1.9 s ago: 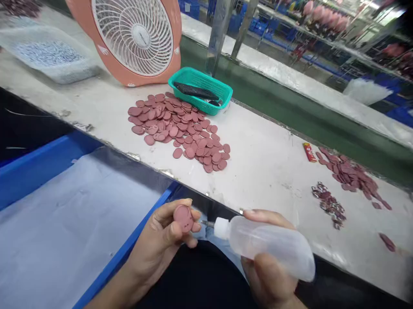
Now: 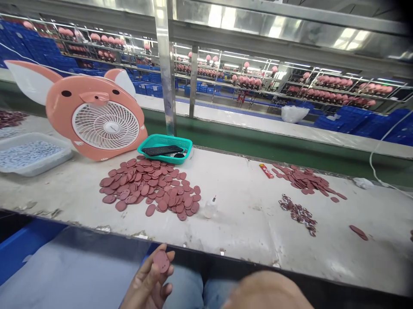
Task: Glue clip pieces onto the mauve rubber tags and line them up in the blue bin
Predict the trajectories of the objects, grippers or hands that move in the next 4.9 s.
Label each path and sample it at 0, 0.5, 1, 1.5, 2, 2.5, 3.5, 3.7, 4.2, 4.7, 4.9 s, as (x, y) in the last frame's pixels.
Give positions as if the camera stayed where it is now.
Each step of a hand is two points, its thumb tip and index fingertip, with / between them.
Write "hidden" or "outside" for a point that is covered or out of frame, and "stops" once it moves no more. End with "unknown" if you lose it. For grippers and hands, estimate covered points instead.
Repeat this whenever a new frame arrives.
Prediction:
mauve oval rubber tag: (161, 261) (166, 263) (168, 257) (166, 258) (155, 249) (151, 244) (169, 248) (170, 248) (174, 252) hidden hidden
left hand: (165, 260)/(158, 247) (169, 261)/(163, 249) (175, 258)/(167, 245) (174, 260)/(167, 243) (163, 253)/(157, 237) (154, 243)/(153, 231) (165, 252)/(171, 238) (166, 253)/(175, 238) (168, 258)/(178, 238) (169, 260)/(184, 245) (167, 254)/(182, 239)

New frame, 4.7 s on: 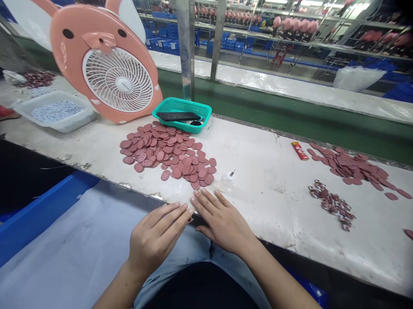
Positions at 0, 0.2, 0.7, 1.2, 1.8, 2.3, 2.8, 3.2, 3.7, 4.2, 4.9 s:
left hand: (179, 220)/(194, 211) (177, 216)/(191, 206) (188, 174)/(189, 163) (184, 167)/(180, 159) (186, 169)/(183, 160) (189, 173)/(187, 162) (189, 174)/(187, 162) (189, 173)/(187, 162) (187, 171)/(185, 165) (174, 171)/(170, 162) (111, 209)/(110, 201)
right hand: (197, 227)/(191, 200) (198, 224)/(190, 200) (191, 237)/(186, 216) (249, 148)/(245, 140) (239, 156)/(241, 151) (242, 161)/(246, 158) (242, 161)/(246, 157) (243, 161)/(245, 157) (242, 161)/(242, 156) (241, 159)/(239, 155) (241, 160)/(239, 155)

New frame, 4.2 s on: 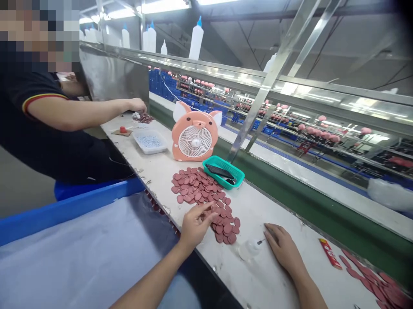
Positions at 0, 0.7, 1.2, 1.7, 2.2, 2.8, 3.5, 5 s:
mauve oval rubber tag: hidden (155, 222) (216, 215) (232, 233) (236, 239) (220, 209) (222, 212) (228, 283)
left hand: (214, 214)/(212, 205) (160, 222)/(158, 216) (213, 213)/(218, 210) (224, 233)/(236, 227) (230, 240)/(240, 232) (227, 213)/(220, 205) (227, 217)/(221, 207) (230, 279)/(234, 280)
right hand: (266, 231)/(263, 226) (266, 232)/(263, 226) (266, 232)/(263, 226) (267, 233)/(265, 225) (266, 233)/(265, 225) (264, 229)/(265, 222) (260, 207)/(262, 203) (244, 291)/(245, 280)

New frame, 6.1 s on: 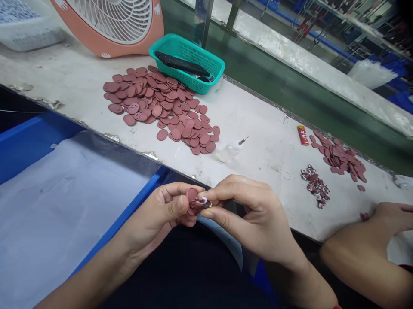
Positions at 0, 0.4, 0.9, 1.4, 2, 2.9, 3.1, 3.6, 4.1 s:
mauve oval rubber tag: (192, 199) (192, 204) (189, 215) (187, 205) (185, 204) (167, 183) (151, 179) (123, 172) hidden
small maroon and white clip piece: (203, 203) (201, 212) (200, 235) (196, 215) (191, 215) (170, 192) (142, 192) (114, 175) hidden
left hand: (190, 197)/(201, 198) (191, 206)/(199, 199) (190, 229)/(197, 207) (183, 209)/(197, 201) (183, 205)/(193, 204) (151, 185)/(160, 176) (149, 199)/(141, 197) (116, 171)/(122, 174) (134, 151)/(130, 149)
right hand: (202, 212)/(199, 200) (202, 222)/(200, 213) (203, 236)/(197, 230) (200, 232)/(196, 199) (194, 221)/(186, 214) (176, 199)/(168, 190) (152, 201)/(142, 190) (144, 196)/(135, 188) (179, 177)/(175, 172)

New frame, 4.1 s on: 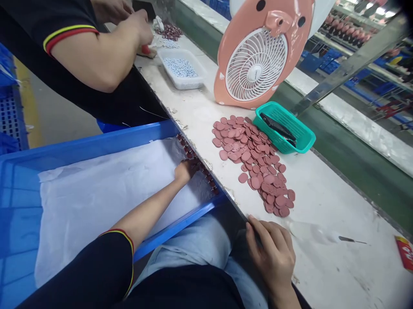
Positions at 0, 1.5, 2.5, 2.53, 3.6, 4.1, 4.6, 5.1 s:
left hand: (197, 166)/(195, 162) (192, 160)/(190, 156) (198, 165)/(196, 160) (199, 165)/(197, 159) (203, 169)/(201, 163) (203, 172)/(201, 165) (205, 175)/(203, 168) (208, 182)/(207, 175)

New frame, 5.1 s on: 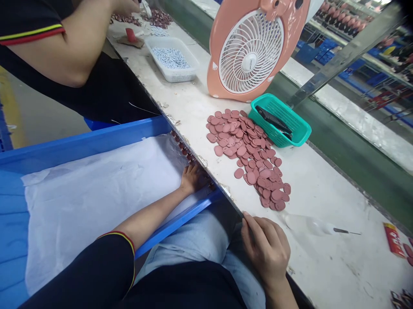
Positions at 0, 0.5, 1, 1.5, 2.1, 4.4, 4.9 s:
translucent glue bottle: (307, 225) (307, 225) (307, 225) (316, 244) (304, 272) hidden hidden
mauve oval rubber tag: (239, 173) (239, 173) (239, 173) (249, 215) (270, 291) (305, 278) (305, 279)
left hand: (205, 178)/(204, 171) (205, 178)/(204, 171) (219, 178)/(224, 167) (242, 210)/(253, 209) (284, 266)/(270, 294) (315, 282)/(300, 264) (315, 286)/(300, 266)
right hand: (245, 220)/(246, 214) (245, 220)/(244, 212) (300, 231)/(333, 226) (304, 239)/(295, 232) outside/(283, 264) unknown

